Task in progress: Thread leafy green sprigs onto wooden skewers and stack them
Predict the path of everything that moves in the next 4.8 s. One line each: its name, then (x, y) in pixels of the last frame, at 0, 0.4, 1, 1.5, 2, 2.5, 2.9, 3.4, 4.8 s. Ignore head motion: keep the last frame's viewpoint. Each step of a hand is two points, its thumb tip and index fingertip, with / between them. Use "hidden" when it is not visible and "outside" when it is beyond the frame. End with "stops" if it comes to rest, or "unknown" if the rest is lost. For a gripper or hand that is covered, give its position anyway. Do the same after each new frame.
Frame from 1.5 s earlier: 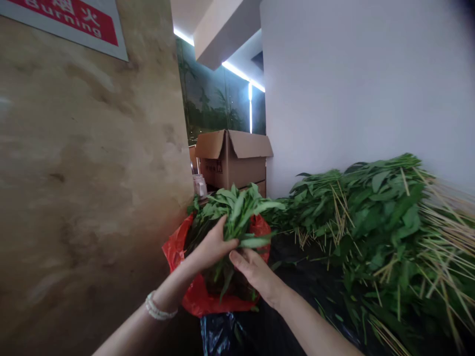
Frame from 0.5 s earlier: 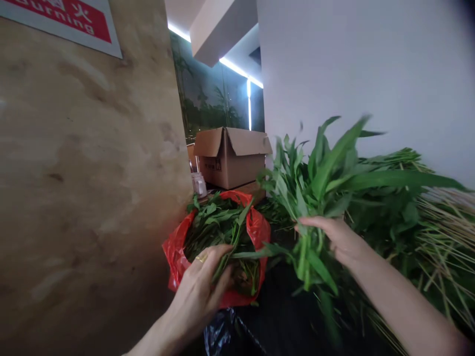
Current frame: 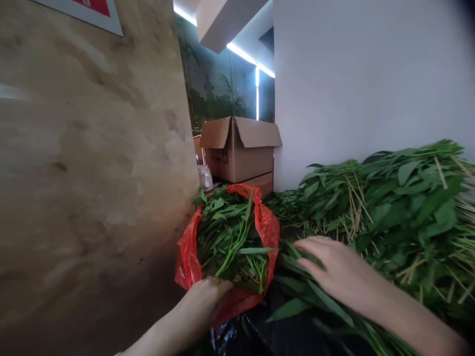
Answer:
bunch of leafy greens: (315, 282) (325, 276) stops
right hand: (307, 262)/(295, 256) (242, 292)/(239, 288) (251, 282)/(244, 285) (256, 269)/(249, 270) (261, 277)/(253, 274) (262, 281)/(256, 264) (265, 288)/(250, 274) (269, 280)/(254, 267) (279, 286)/(258, 283)

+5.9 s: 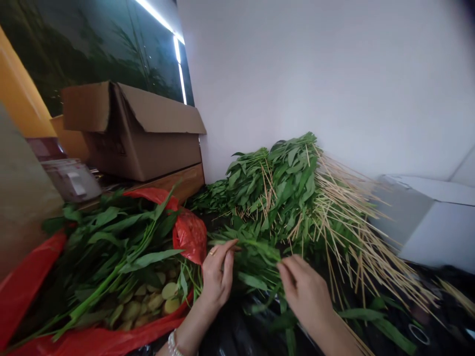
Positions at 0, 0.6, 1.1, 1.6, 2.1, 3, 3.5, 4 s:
leafy green sprig: (256, 247) (279, 225) (274, 224) (266, 236) (267, 245) (284, 224) (291, 232) (292, 237)
left hand: (230, 253)/(237, 242) (246, 222)/(249, 230) (238, 228)/(241, 228) (254, 240)/(257, 235) (258, 241)/(262, 238) (224, 233)/(232, 233) unknown
right hand: (281, 266)/(281, 277) (300, 251)/(296, 255) (301, 256)/(297, 244) (292, 265)/(287, 250) (287, 267)/(280, 253) (311, 246)/(308, 245) (306, 246)/(302, 245) (301, 250)/(294, 251)

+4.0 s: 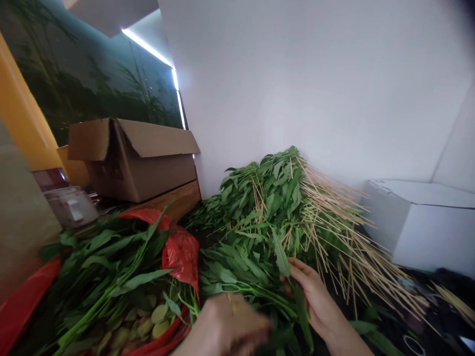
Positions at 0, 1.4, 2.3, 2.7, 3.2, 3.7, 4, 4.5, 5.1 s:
leafy green sprig: (276, 249) (264, 256) (266, 251) (265, 248) (262, 254) (263, 259) (262, 260) (265, 254) (265, 262)
left hand: (249, 307)/(251, 286) (250, 248)/(257, 245) (222, 236)/(226, 239) (236, 245)/(234, 241) (245, 250)/(248, 247) (250, 255)/(253, 251) (242, 251)/(247, 250) (225, 238)/(230, 243) (254, 263)/(258, 258)
right hand: (283, 263)/(279, 264) (280, 263)/(279, 267) (285, 263)/(284, 268) (289, 264)/(286, 265) (284, 276)/(276, 268) (280, 275)/(276, 268) (281, 272)/(279, 272) (288, 266)/(285, 264) (281, 272)/(277, 268)

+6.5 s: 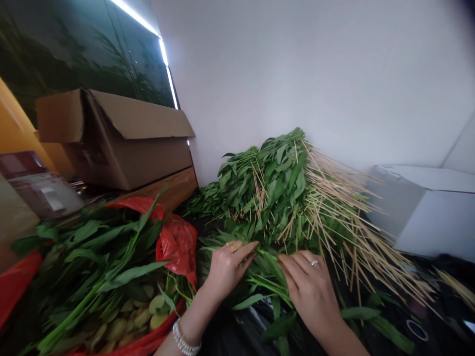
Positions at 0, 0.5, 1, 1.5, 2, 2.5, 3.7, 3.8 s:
bunch of leafy greens: (258, 277) (258, 277) (258, 277) (258, 277) (258, 277) (258, 277) (243, 267) (243, 265)
leafy green sprig: (266, 253) (264, 258) (268, 250) (265, 258) (265, 263) (267, 251) hidden hidden
left hand: (253, 253)/(258, 243) (251, 254)/(257, 254) (230, 231)/(236, 240) (260, 262)/(259, 251) (257, 265)/(261, 265) (245, 242)/(246, 248) (213, 234)/(210, 233) (207, 239)/(203, 240)
right hand: (284, 264)/(277, 259) (281, 264)/(275, 264) (289, 260)/(281, 254) (285, 273)/(271, 261) (280, 268)/(271, 260) (290, 257)/(284, 253) (275, 282)/(269, 289) (279, 274)/(271, 273)

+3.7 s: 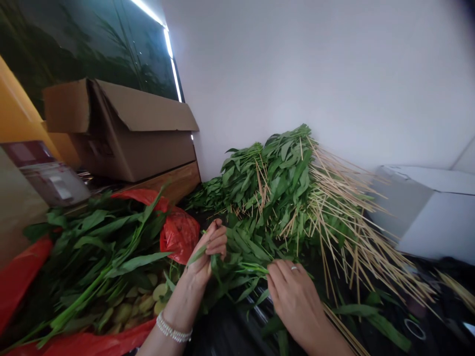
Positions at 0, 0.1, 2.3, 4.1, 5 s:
bunch of leafy greens: (245, 259) (245, 257) (263, 295) stops
leafy green sprig: hidden hidden (277, 208) (284, 209) (271, 247)
left hand: (215, 227)/(212, 226) (210, 232)/(206, 232) (226, 206)/(224, 198) (266, 349)/(275, 333) (94, 339)/(124, 309)
right hand: (275, 275)/(269, 282) (279, 268)/(271, 267) (315, 243)/(312, 240) (317, 255)/(312, 255) (292, 267)/(295, 263)

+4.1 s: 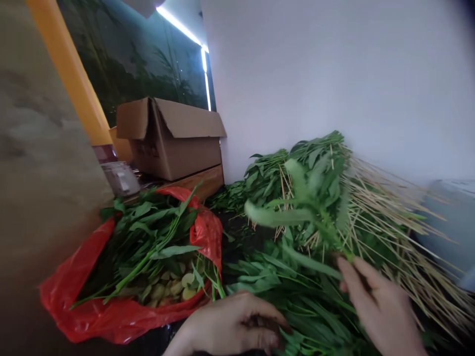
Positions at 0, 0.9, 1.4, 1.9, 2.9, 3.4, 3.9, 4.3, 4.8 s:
leafy green sprig: (312, 218) (295, 254) (295, 254) (294, 254) (295, 254) (295, 254) (295, 253) (297, 247) (296, 242)
left hand: (290, 349)/(299, 339) (142, 303)/(162, 285) (146, 289)/(152, 288) (156, 296)/(155, 285) (150, 297)/(151, 294) (174, 298)/(189, 284) (184, 279)/(188, 279) (175, 274)/(180, 270) (253, 231)/(258, 233)
right hand: (349, 271)/(343, 270) (318, 279)/(321, 277) (315, 280)/(321, 274) (314, 280)/(317, 276) (314, 281)/(320, 273) (315, 281)/(318, 274) (315, 279)/(317, 276) (321, 277)/(321, 271) (323, 265)/(319, 257)

